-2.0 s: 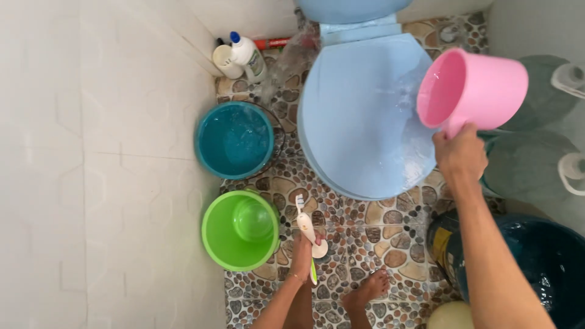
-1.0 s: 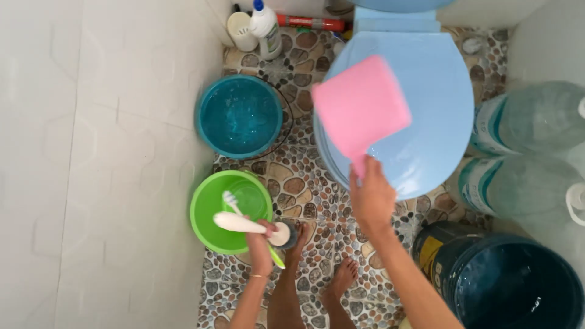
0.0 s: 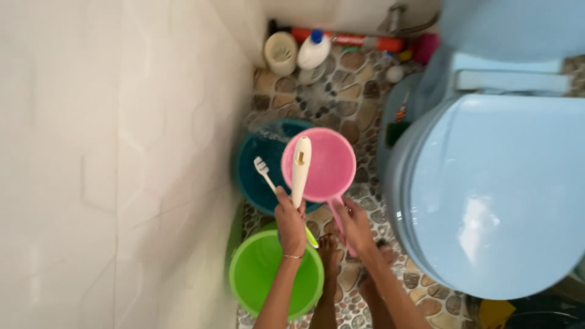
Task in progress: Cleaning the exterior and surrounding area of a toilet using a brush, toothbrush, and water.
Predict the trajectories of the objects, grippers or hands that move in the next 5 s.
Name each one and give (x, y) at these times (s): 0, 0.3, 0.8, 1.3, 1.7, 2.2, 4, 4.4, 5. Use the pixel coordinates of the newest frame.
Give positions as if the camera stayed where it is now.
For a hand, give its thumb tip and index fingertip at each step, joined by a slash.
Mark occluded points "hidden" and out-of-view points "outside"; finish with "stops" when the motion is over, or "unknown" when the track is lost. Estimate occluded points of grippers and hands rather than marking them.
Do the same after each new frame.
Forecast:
pink plastic water dipper: (322, 168) (367, 166) (392, 202) (398, 293) (514, 271) (455, 225) (289, 255) stops
cream-handled toilet brush with dark bristles: (298, 190) (315, 169) (340, 152) (385, 213) (405, 210) (350, 196) hidden (503, 212) (545, 208)
green and white toothbrush: (284, 200) (301, 186) (325, 176) (367, 250) (378, 221) (328, 209) (326, 171) (424, 175) (477, 120)
left hand: (278, 188)/(298, 213) (292, 173)/(316, 200) (316, 157)/(335, 184) (374, 209)/(378, 232) (383, 206)/(384, 217) (332, 202)/(345, 216) (330, 178)/(336, 173) (430, 168)/(432, 161) (482, 127)/(477, 130)
right hand: (337, 202)/(337, 199) (412, 210)/(390, 221) (482, 249)/(438, 260) outside outside/(491, 325) outside/(460, 321) unknown

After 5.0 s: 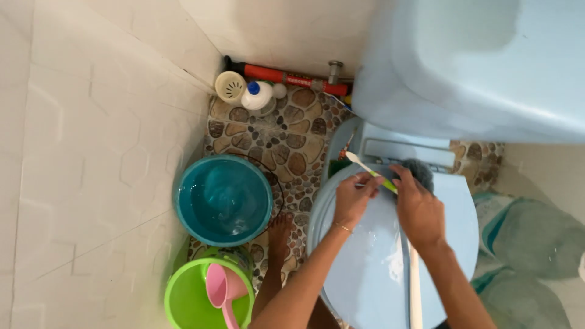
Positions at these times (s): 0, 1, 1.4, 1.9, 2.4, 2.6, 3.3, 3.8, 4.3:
cream-handled toilet brush with dark bristles: (414, 256) (429, 224) (396, 225) stops
green and white toothbrush: (376, 175) (398, 115) (406, 124) (416, 130) (399, 127) (416, 131) (396, 135) (395, 133) (402, 134)
left hand: (382, 180)/(380, 181) (438, 228)/(401, 200) (394, 213)/(366, 195) stops
right hand: (398, 186)/(394, 170) (410, 118)/(400, 109) (418, 130)/(409, 121) (428, 135)/(419, 127) (409, 131)/(403, 123) (427, 139)/(420, 132) (414, 135)/(407, 128) (412, 133)/(404, 130) (417, 135)/(412, 130)

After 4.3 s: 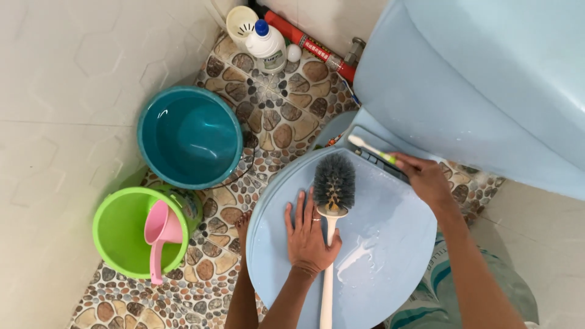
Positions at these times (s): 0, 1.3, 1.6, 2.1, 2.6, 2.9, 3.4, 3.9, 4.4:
green and white toothbrush: (382, 154) (439, 172) (424, 173) (444, 188) (424, 171) (439, 215) (438, 190) (405, 179) (420, 188)
right hand: (397, 162)/(395, 155) (452, 184)/(448, 174) (437, 186)/(435, 175) (454, 201)/(451, 192) (439, 184)/(436, 179) (458, 222)/(455, 216) (459, 204)/(459, 195) (420, 192)/(420, 185) (441, 201)/(434, 195)

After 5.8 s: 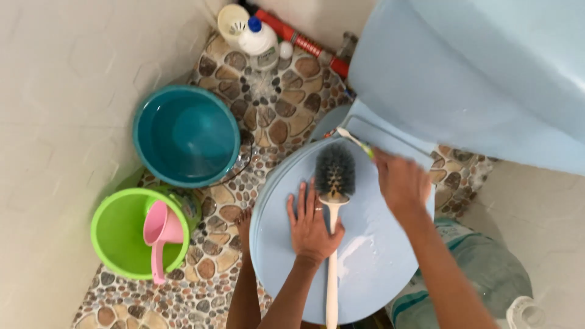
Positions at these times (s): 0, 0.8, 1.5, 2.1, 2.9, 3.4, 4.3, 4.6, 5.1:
pink plastic water dipper: (163, 228) (163, 228) (163, 228) (163, 228) (163, 228) (163, 228) (170, 215) (167, 218) (168, 140)
cream-handled toilet brush with dark bristles: (333, 230) (333, 230) (333, 230) (333, 230) (313, 213) (320, 224) (349, 233) stops
green and white toothbrush: (366, 148) (358, 133) (369, 103) (389, 142) (458, 210) (381, 237) (371, 232) stops
left hand: (338, 222)/(316, 189) (339, 214)/(316, 179) (342, 217)/(319, 183) (339, 219)/(323, 192) (314, 225)/(314, 214) (321, 235)/(320, 216) (172, 232)/(171, 240) (192, 227)/(194, 228) (200, 173)/(185, 158)
right hand: (379, 160)/(372, 149) (371, 142)/(371, 136) (392, 128)/(378, 106) (406, 182)/(403, 153) (441, 255)/(467, 224) (361, 261)/(384, 245) (309, 239)/(335, 230) (199, 205)/(202, 194) (219, 195)/(223, 189)

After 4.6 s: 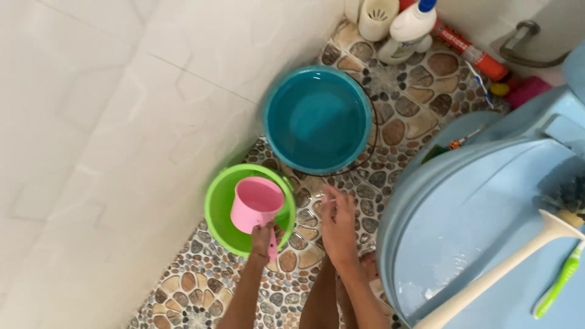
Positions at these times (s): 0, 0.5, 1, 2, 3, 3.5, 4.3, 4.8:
pink plastic water dipper: (257, 207) (290, 119) (325, 131) hidden hidden hidden hidden hidden
left hand: (273, 221)/(273, 223) (304, 164)/(290, 145) (306, 179)/(309, 178) unknown
right hand: (324, 199)/(325, 187) (335, 192)/(336, 186) (388, 207)/(364, 200) unknown

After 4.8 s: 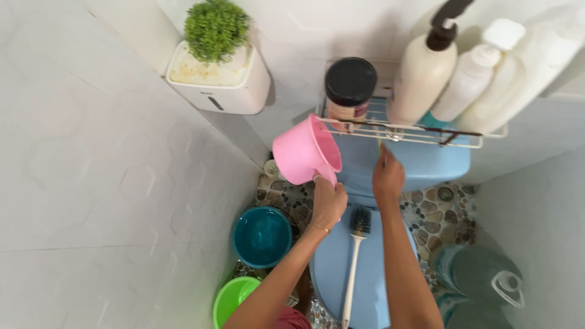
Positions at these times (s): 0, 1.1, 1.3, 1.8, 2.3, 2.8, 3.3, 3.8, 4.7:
pink plastic water dipper: (307, 153) (348, 174) (360, 177) (399, 186) (392, 189) (322, 224) (312, 215) (305, 210) (311, 38)
green and white toothbrush: (380, 145) (401, 170) (408, 156) (455, 194) (467, 174) (444, 197) (362, 199) (392, 199) (380, 103)
left hand: (339, 183)/(326, 182) (391, 200)/(386, 205) (402, 205)/(398, 211) (440, 216)/(422, 216) (440, 205)/(430, 206) (344, 230)/(345, 235) (330, 227)/(329, 229) (325, 230)/(319, 228) (339, 83)/(328, 78)
right hand: (383, 153)/(382, 145) (394, 186)/(395, 170) (400, 165)/(398, 166) (428, 210)/(443, 191) (452, 181)/(455, 175) (432, 202)/(439, 196) (355, 198)/(352, 188) (398, 205)/(399, 202) (383, 107)/(377, 91)

